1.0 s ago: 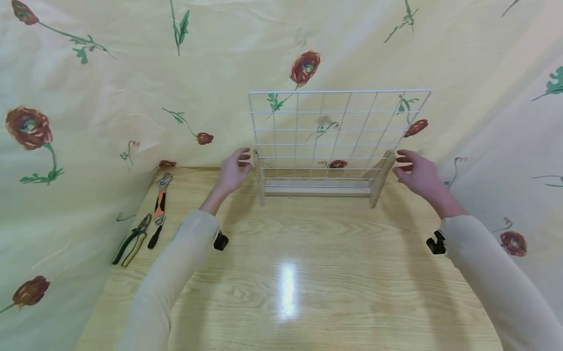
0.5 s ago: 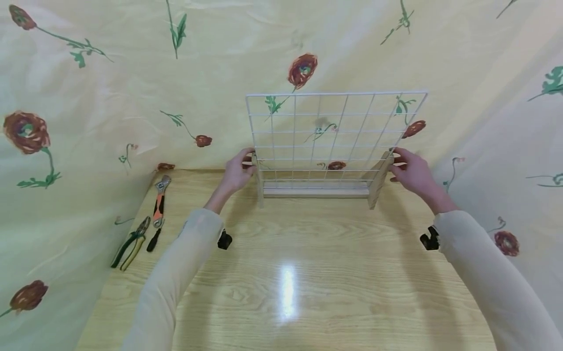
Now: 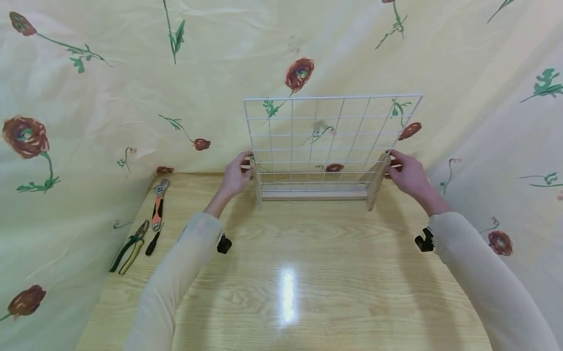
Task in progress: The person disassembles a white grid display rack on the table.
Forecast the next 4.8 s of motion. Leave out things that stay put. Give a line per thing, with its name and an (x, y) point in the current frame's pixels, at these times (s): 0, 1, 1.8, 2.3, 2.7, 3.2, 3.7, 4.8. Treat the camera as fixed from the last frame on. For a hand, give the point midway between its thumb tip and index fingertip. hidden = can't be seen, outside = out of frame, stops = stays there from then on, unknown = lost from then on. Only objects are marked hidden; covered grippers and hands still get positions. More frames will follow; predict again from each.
white wire grid panel: (324, 146) (319, 147) (313, 151) (309, 154) (306, 157) (303, 160) (298, 163) (288, 169)
wooden rack base: (314, 194) (311, 196) (307, 198) (304, 201) (302, 203) (299, 206) (296, 208) (289, 212)
left hand: (264, 162) (258, 166) (253, 172) (249, 176) (246, 179) (243, 183) (238, 187) (229, 196)
right hand: (396, 159) (393, 161) (388, 162) (385, 163) (383, 165) (379, 166) (374, 167) (365, 170)

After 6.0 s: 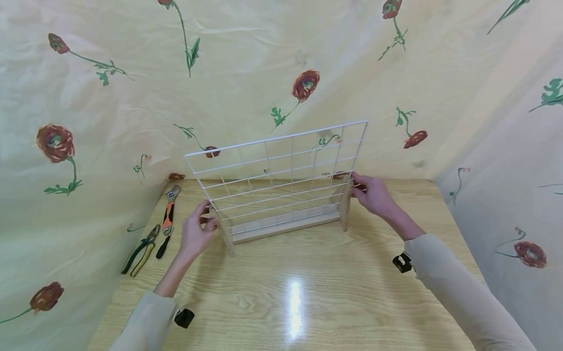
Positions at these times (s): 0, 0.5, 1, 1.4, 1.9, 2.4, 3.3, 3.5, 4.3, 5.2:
white wire grid panel: (281, 183) (277, 185) (272, 188) (268, 189) (264, 191) (259, 193) (251, 198) stops
wooden rack base: (286, 224) (283, 226) (279, 228) (276, 229) (273, 231) (269, 232) (263, 236) stops
left hand: (224, 210) (219, 215) (215, 219) (212, 222) (206, 225) (202, 228) (193, 234) stops
right hand: (358, 181) (354, 183) (350, 184) (347, 183) (342, 184) (338, 186) (330, 189) (328, 190) (283, 208) (258, 196)

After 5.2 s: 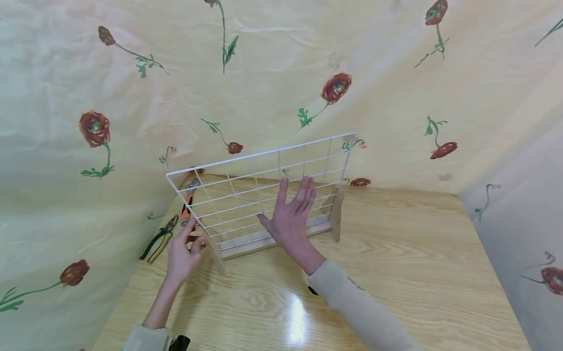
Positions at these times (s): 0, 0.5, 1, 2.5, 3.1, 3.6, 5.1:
white wire grid panel: (268, 196) (268, 196) (268, 192) (267, 173) (264, 165) (263, 155) (280, 147)
right hand: (278, 196) (279, 194) (279, 191) (277, 173) (274, 165) (274, 157) (296, 154)

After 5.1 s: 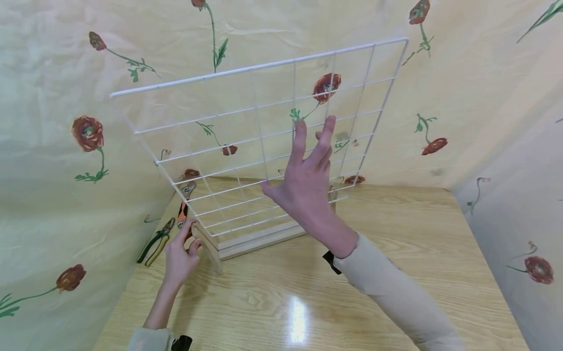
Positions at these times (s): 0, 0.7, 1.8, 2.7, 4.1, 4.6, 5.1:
white wire grid panel: (271, 146) (333, 152) (380, 180) (389, 186) (392, 189) stops
right hand: (287, 153) (343, 167) (384, 183) (390, 189) (394, 191) stops

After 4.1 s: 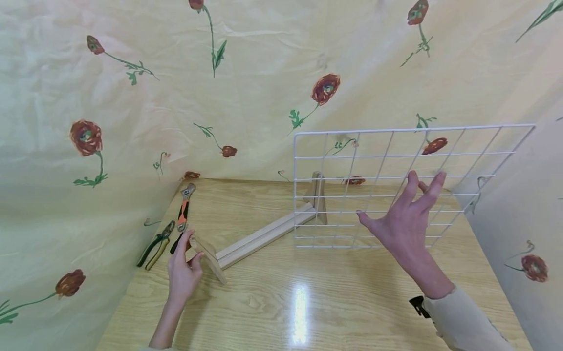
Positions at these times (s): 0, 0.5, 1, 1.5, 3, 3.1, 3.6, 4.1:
wooden rack base: (268, 235) (267, 234) (266, 232) (263, 231) (257, 229) (256, 228) (253, 227) (250, 227)
left hand: (207, 242) (208, 243) (208, 245) (209, 245) (208, 248) (208, 248) (209, 250) (208, 254)

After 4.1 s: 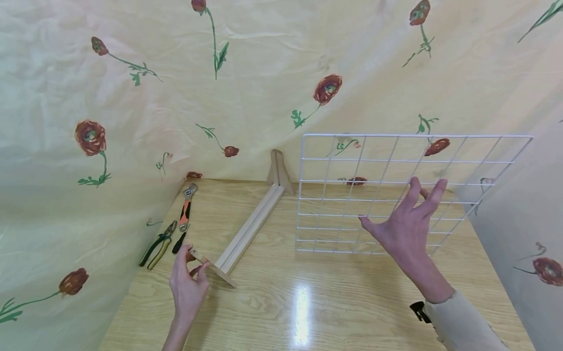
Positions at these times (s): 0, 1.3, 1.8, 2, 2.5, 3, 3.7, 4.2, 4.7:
left hand: (210, 253) (210, 254) (210, 255) (211, 256) (214, 256) (217, 256) (223, 255) stops

